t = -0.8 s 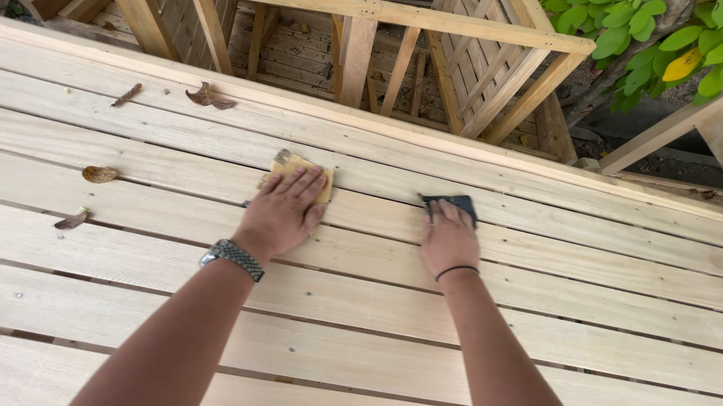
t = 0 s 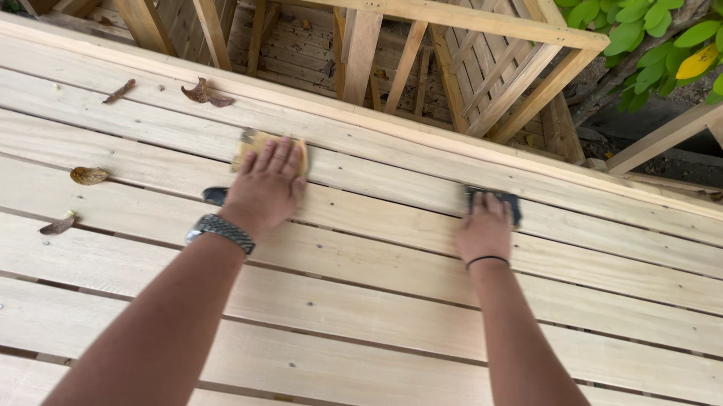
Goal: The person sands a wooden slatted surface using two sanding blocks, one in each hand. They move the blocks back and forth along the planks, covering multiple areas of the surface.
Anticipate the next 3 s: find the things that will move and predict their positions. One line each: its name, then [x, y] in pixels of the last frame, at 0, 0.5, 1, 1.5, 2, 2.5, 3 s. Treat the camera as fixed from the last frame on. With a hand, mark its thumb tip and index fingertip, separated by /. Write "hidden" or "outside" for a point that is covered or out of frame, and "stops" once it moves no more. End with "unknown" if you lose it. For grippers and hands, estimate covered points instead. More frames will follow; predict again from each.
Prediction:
yellow sandpaper block: [269, 156] [221, 143] [336, 164] [376, 170] [332, 151] [287, 129] [363, 142]
black sanding block: [493, 205] [549, 222] [451, 191] [437, 188] [542, 206] [560, 197] [454, 162]
left hand: [307, 177]/[302, 147] [263, 157]/[253, 129] [364, 188]/[358, 157] [406, 198]/[401, 168] [366, 173]/[359, 145] [321, 145]/[316, 120] [384, 163]/[380, 137]
right hand: [461, 209]/[474, 190] [513, 218]/[532, 204] [438, 209]/[445, 199] [423, 202]/[433, 184] [514, 201]/[524, 188] [537, 192]/[544, 182] [444, 170]/[451, 157]

